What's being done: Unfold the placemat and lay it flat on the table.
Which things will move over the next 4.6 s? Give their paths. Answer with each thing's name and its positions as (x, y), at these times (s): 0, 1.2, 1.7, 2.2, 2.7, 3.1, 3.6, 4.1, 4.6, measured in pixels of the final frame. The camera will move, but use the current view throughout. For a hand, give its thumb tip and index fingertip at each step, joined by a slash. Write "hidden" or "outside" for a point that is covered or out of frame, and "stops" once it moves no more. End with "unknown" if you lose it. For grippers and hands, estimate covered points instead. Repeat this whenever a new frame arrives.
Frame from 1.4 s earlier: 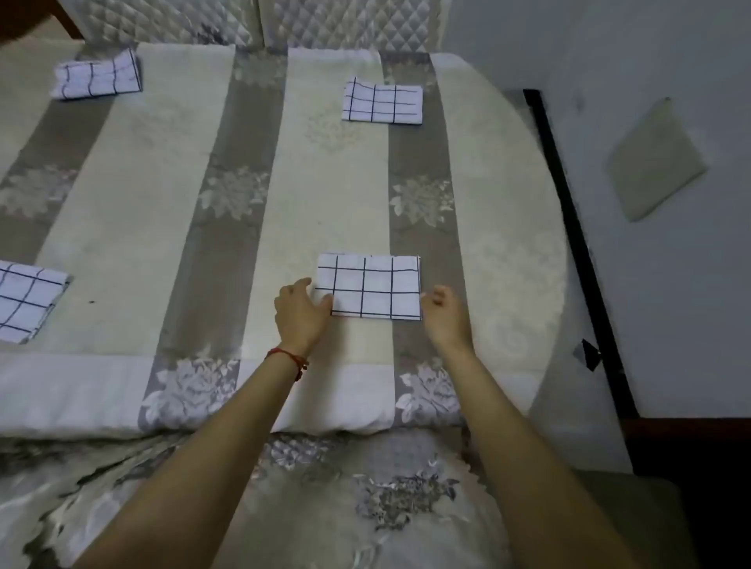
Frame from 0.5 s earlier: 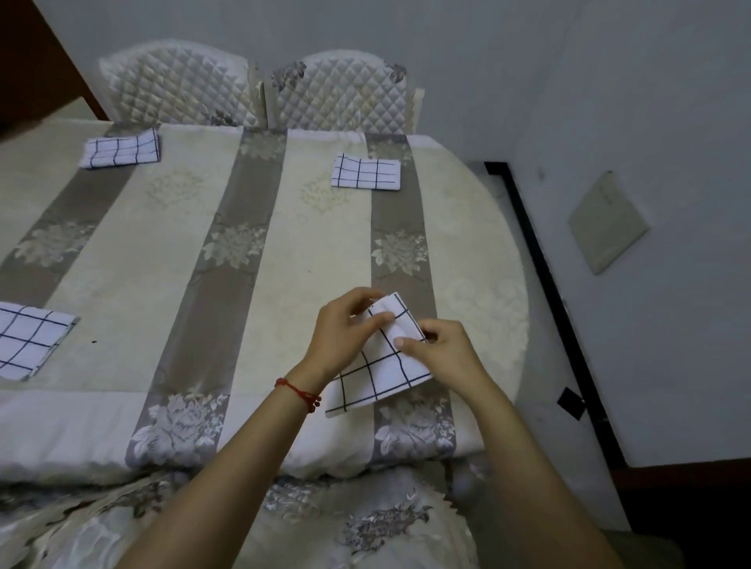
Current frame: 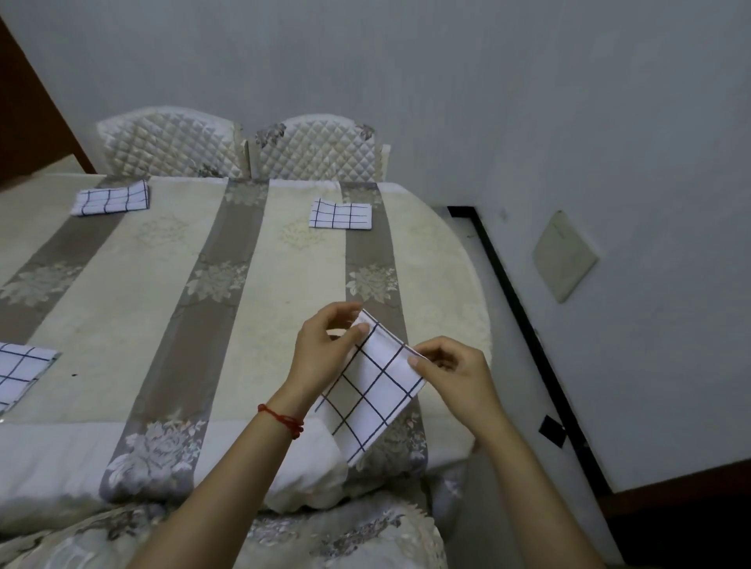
white grid-patterned placemat: (370, 385) (447, 393) (427, 343) (440, 390) (426, 354) (473, 400) (424, 347) (449, 391) (444, 406)
left hand: (366, 322)/(367, 305) (428, 356)/(424, 360) (379, 298)/(378, 309) (430, 322)/(431, 345) (324, 320)/(329, 329) (478, 328)/(472, 324) (380, 254)/(383, 270) (442, 305)/(441, 330) (430, 313)/(437, 329)
right hand: (408, 360)/(409, 358) (424, 341)/(429, 345) (478, 329)/(481, 344) (417, 351)/(439, 360) (510, 305)/(514, 320) (468, 317)/(465, 317) (521, 347)/(517, 354) (460, 310)/(461, 316) (424, 330)/(456, 342)

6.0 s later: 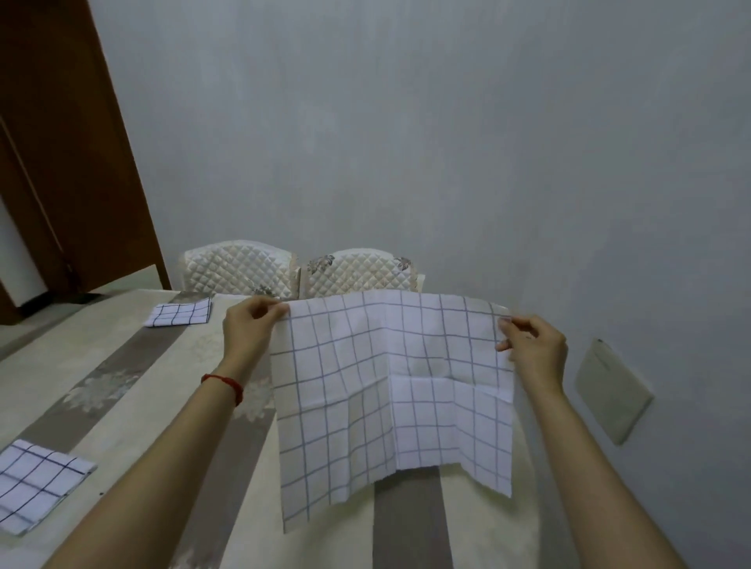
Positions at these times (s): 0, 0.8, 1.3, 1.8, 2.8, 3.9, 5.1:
white grid-patterned placemat: (391, 393) (376, 481) (382, 517) (385, 525) (365, 508) stops
left hand: (287, 306)/(286, 305) (242, 515)/(245, 508) (217, 563)/(230, 552) (246, 446)/(268, 469) (271, 447)/(266, 456) (363, 481)/(341, 448) (357, 488)/(333, 455)
right hand: (503, 318)/(502, 322) (531, 551)/(524, 526) outside (501, 510)/(494, 496) (434, 497)/(447, 469) (376, 476)/(385, 448) (408, 487)/(419, 459)

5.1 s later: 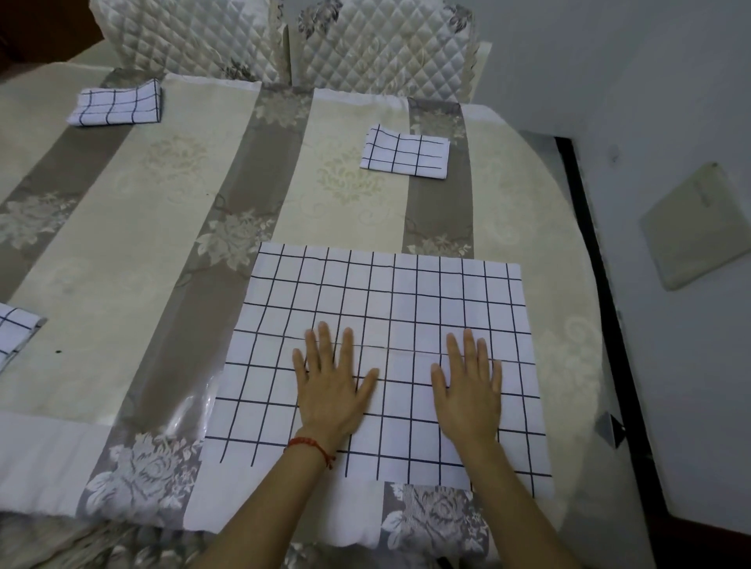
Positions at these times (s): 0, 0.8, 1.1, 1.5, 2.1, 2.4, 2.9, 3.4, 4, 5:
white grid-patterned placemat: (383, 352) (384, 352) (382, 352) (401, 338) stops
white grid-patterned placemat: (14, 331) (14, 331) (14, 331) (14, 331) (14, 331) (14, 331) (14, 331) (16, 351) (11, 324) outside
left hand: (372, 364)/(341, 324) (407, 366)/(397, 325) (323, 367)/(299, 326) (311, 383)/(296, 346) (64, 474)/(47, 437) outside outside outside outside outside
right hand: (436, 364)/(454, 332) (436, 364)/(455, 331) (437, 365)/(456, 331) (423, 380)/(441, 344) (247, 422)/(254, 380) (107, 407)/(131, 370) outside/(13, 313) (5, 330)/(22, 330) outside outside

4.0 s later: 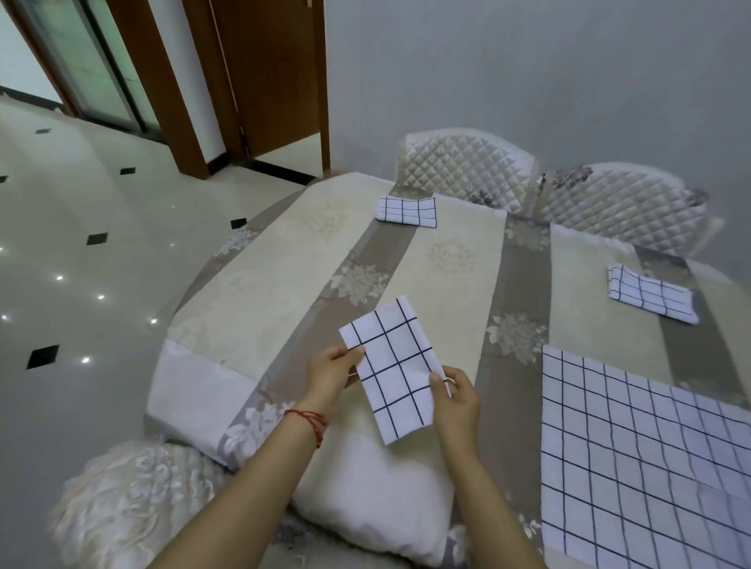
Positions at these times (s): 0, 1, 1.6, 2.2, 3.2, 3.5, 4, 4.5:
white grid-patterned placemat: (395, 368) (428, 380) (364, 344) (290, 350) (348, 323) (345, 315) (398, 393) (393, 333)
left hand: (363, 350)/(363, 354) (454, 308)/(452, 315) (303, 294)/(299, 304) (329, 265)/(333, 275) (261, 182)/(265, 195) (241, 179)/(249, 186) (413, 325)/(404, 326) (350, 236)/(338, 262)
right hand: (433, 373)/(431, 370) (461, 305)/(476, 317) (420, 288)/(413, 298) (338, 288)/(330, 285) (430, 337)/(431, 354) (475, 338)/(472, 348) (388, 301)/(390, 304) (497, 334)/(504, 364)

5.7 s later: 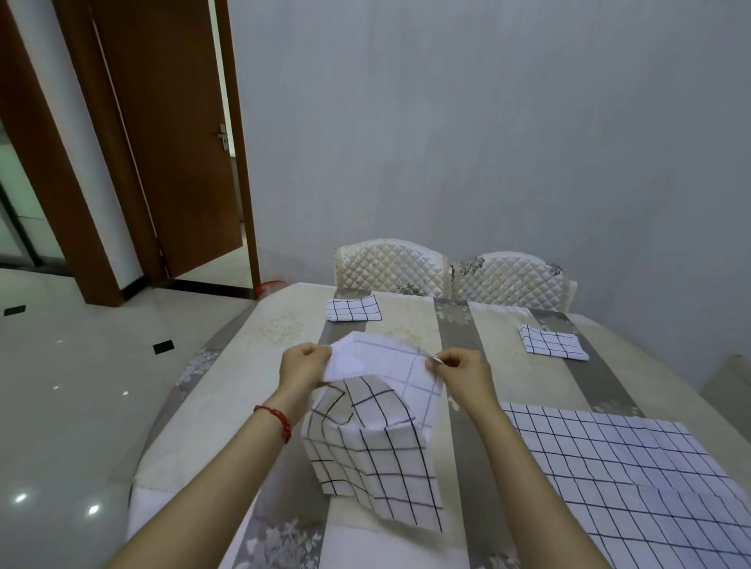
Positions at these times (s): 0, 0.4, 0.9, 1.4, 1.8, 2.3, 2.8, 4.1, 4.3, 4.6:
white grid-patterned placemat: (378, 422) (382, 337) (367, 384) (369, 445) (366, 447) (365, 447) (382, 451) (374, 462) stops
left hand: (328, 348)/(330, 356) (295, 281)/(299, 286) (243, 370)/(250, 366) (255, 492)/(263, 492) (238, 486)/(245, 483) (266, 440)/(253, 442) (283, 428)/(280, 426) (272, 449)/(266, 455) (280, 410)/(270, 424) (290, 394)/(281, 393)
right hand: (425, 361)/(426, 368) (475, 293)/(491, 311) (507, 424)/(508, 410) (500, 529)/(485, 505) (487, 504)/(478, 508) (470, 495)/(477, 503) (489, 510)/(493, 518) (485, 519)/(487, 528) (485, 517)/(483, 523) (483, 520)/(482, 524)

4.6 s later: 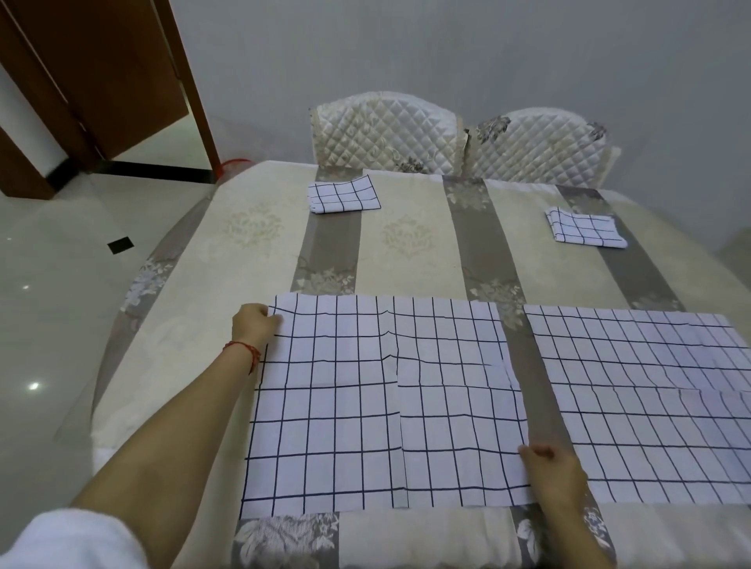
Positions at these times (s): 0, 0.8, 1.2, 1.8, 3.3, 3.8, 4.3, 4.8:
white grid-patterned placemat: (391, 393) (366, 387) (364, 388) (368, 387) (367, 390) (367, 390) (375, 393) (375, 393)
left hand: (277, 317)/(264, 320) (246, 345)/(237, 338) (246, 345)/(239, 337) (376, 368)/(365, 333) (382, 353)/(377, 322) (343, 403)/(327, 364) (270, 415)/(256, 382) outside
right hand: (521, 446)/(521, 452) (507, 438)/(508, 453) (513, 444)/(514, 464) (403, 377)/(416, 346) (455, 388)/(468, 359) (455, 388)/(469, 361) (411, 396)/(422, 366) (129, 448)/(146, 422)

